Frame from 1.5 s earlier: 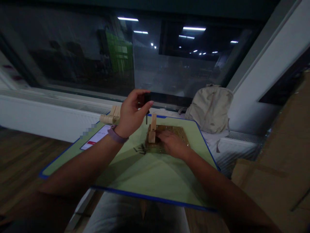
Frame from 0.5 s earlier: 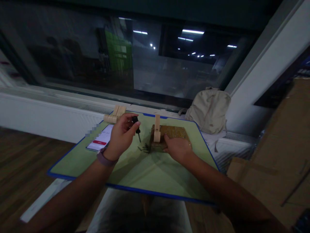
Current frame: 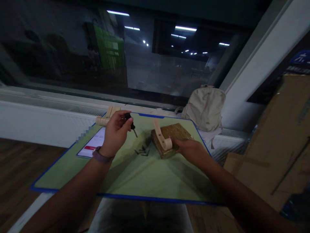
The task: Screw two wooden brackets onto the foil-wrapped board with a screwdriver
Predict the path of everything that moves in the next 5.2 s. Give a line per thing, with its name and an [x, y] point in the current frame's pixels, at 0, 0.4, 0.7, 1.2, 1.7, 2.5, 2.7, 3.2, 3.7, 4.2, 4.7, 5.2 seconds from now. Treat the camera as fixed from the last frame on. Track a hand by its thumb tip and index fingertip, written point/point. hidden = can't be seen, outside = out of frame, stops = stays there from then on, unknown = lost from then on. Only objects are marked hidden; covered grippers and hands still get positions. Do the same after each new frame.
black-handled screwdriver: [131, 124] [133, 128] [132, 128] [133, 129] [129, 126] [119, 122] [123, 124] [137, 131] [140, 132] [134, 96] [144, 91] [126, 82]
foil-wrapped board with wooden bracket: [171, 139] [171, 141] [169, 139] [162, 138] [155, 139] stops
small metal screw: hidden hidden hidden hidden hidden hidden hidden hidden hidden hidden [182, 127] [172, 130]
left hand: [135, 119]/[130, 113] [135, 123]/[130, 116] [133, 123]/[130, 117] [134, 124]/[130, 119] [128, 123]/[125, 116] [119, 119]/[110, 117] [122, 119]/[117, 120] [135, 121]/[134, 125] [139, 121]/[138, 123] [123, 84]/[125, 86] [134, 74]/[138, 78] [109, 61]/[121, 67]
right hand: [177, 149]/[171, 137] [184, 146]/[174, 139] [180, 144]/[171, 138] [174, 133]/[165, 135] [154, 141]/[144, 126] [141, 172]/[141, 172] [142, 162]/[141, 162] [143, 162]/[142, 160] [144, 162]/[144, 163] [145, 169]/[143, 167] [187, 126]/[182, 126] [173, 131]/[170, 132]

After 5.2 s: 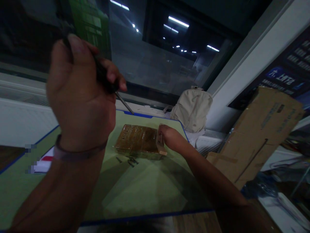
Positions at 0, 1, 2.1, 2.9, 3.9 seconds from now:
black-handled screwdriver: [103, 77] [108, 79] [113, 82] [128, 92] [169, 108]
left hand: [69, 38]/[91, 52] [86, 45]/[98, 56] [87, 46]/[103, 58] [118, 64]/[124, 72] [174, 108]/[170, 106]
right hand: [162, 135]/[158, 135] [163, 134]/[159, 134] [161, 136]/[158, 138] [161, 134]/[157, 134] [161, 121]/[163, 116]

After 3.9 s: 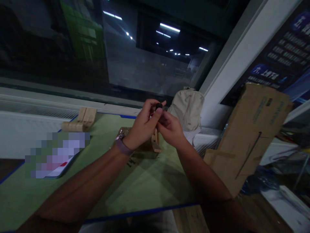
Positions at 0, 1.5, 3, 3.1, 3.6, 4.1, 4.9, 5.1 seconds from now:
black-handled screwdriver: [158, 108] [165, 124] [161, 122] stops
left hand: [162, 107]/[159, 106] [148, 141]/[157, 144] stops
right hand: [153, 120]/[155, 116] [166, 121]/[168, 120] [160, 118]/[157, 113] [162, 118]/[158, 112] [161, 117]/[157, 110] [161, 116]/[157, 108] [159, 116]/[158, 112] [161, 115]/[160, 110]

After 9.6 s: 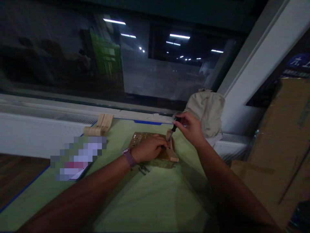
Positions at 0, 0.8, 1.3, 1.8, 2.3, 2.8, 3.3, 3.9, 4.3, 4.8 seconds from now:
right hand: [173, 122]/[175, 118] [176, 121]/[174, 117] [176, 121]/[172, 118] [175, 121]/[173, 119] [176, 122]/[175, 119] [177, 122]/[177, 119] [174, 123]/[169, 115] [173, 123]/[166, 116] [177, 127]/[179, 124] [174, 120]/[173, 125]

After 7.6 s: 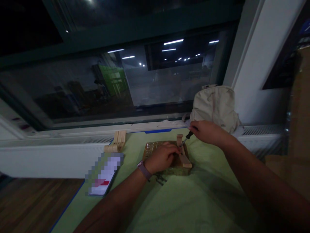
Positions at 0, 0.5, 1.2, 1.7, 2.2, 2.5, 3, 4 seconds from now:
black-handled screwdriver: [188, 135] [186, 134] [183, 136] stops
right hand: [190, 127]/[191, 132] [185, 127]/[189, 129] [179, 128]/[180, 127] [175, 129]/[176, 127] [176, 129]/[173, 122] [179, 129]/[171, 122] [179, 127]/[174, 125] [178, 130]/[180, 125]

